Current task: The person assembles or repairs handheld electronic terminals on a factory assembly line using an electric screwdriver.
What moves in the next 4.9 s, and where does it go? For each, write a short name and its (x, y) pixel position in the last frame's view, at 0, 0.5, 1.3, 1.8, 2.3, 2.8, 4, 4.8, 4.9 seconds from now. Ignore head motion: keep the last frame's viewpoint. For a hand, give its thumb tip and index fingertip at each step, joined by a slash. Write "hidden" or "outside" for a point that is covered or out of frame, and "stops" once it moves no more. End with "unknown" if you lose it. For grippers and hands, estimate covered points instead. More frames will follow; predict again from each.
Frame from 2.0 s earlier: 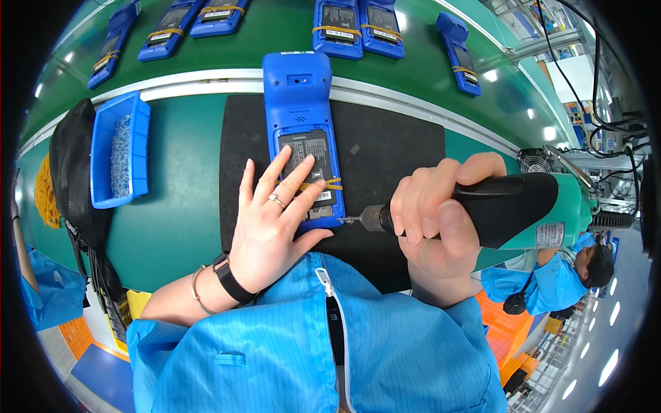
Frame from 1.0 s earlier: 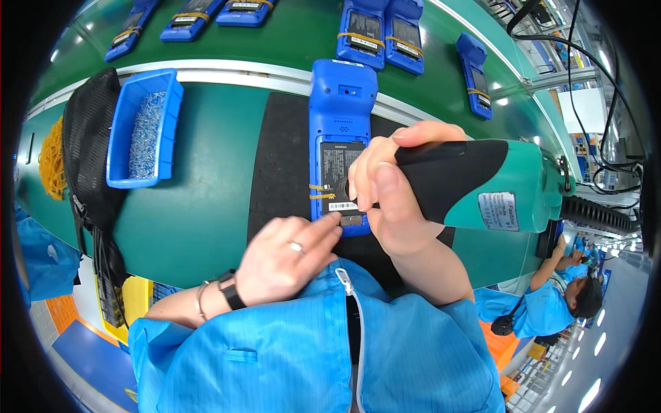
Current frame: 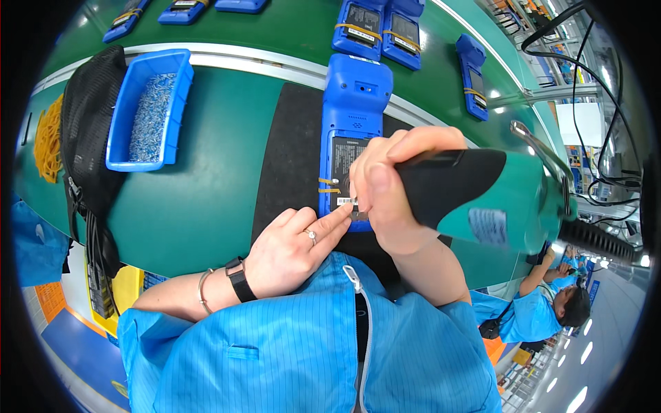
blue handheld terminal: (354, 142) (354, 142) (354, 142) (354, 142) (354, 142) (352, 133) (369, 8) (364, 14) (364, 14)
green and black electric screwdriver: (460, 193) (491, 246) (446, 270) (457, 266) (496, 214) (452, 193) (426, 178) (433, 186) (434, 184)
left hand: (322, 246)/(342, 224) (316, 238)/(327, 199) unknown
right hand: (365, 164)/(390, 151) (454, 239)/(492, 200) (344, 263)/(376, 247) (380, 249)/(415, 224) (486, 206)/(493, 183) (456, 177)/(453, 170) (427, 162)/(425, 156) (437, 165)/(434, 158) (445, 168)/(442, 161)

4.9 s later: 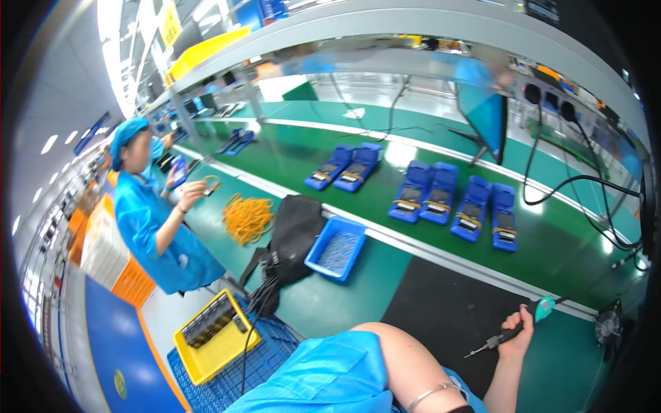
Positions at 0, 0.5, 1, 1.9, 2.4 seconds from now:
green and black electric screwdriver: (516, 325) (516, 324) (518, 324) (518, 323) (476, 309)
right hand: (524, 309)/(523, 305) (527, 306)/(525, 302) (527, 307)/(525, 303) (527, 308)/(525, 304) (475, 295)/(475, 293)

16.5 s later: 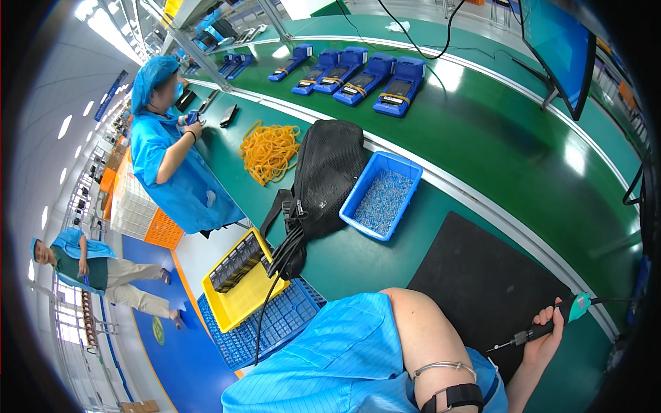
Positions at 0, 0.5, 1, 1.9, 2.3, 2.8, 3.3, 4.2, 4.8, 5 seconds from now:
green and black electric screwdriver: (547, 323) (549, 320) (552, 318) (528, 319) stops
right hand: (558, 310)/(558, 298) (558, 309)/(558, 298) (558, 308)/(558, 298) (585, 348)/(604, 346) (584, 336)/(601, 337) (581, 340)/(597, 344) (581, 342)/(597, 347) (576, 341)/(594, 347) (582, 339)/(593, 343) (582, 336)/(602, 336)

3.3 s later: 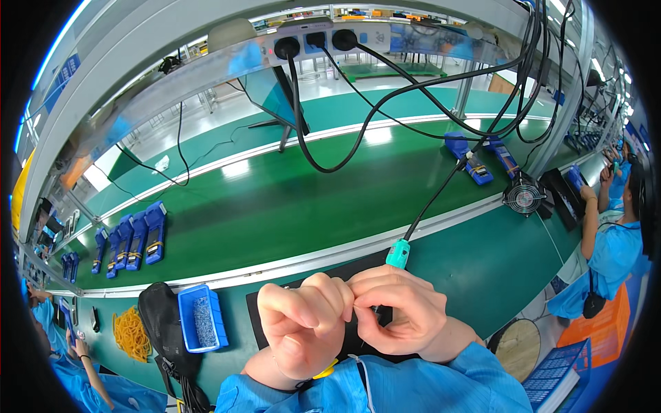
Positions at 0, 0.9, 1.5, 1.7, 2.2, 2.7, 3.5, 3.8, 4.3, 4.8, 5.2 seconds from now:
left hand: (288, 350)/(303, 317) (266, 337)/(293, 311) (261, 253)/(285, 257) (259, 252)/(278, 265) (113, 323)/(130, 332) (113, 322)/(131, 331) (109, 335)/(139, 365) (111, 373)/(140, 391) (159, 390)/(188, 389) (157, 396)/(180, 389) (148, 402)/(167, 392)
right hand: (353, 302)/(361, 296) (346, 306)/(353, 301) (348, 301)/(353, 298) (336, 303)/(349, 289) (180, 366)/(181, 362) (176, 381)/(170, 358) (175, 383)/(168, 379) (170, 405)/(165, 396) outside outside/(146, 410) outside/(145, 409)

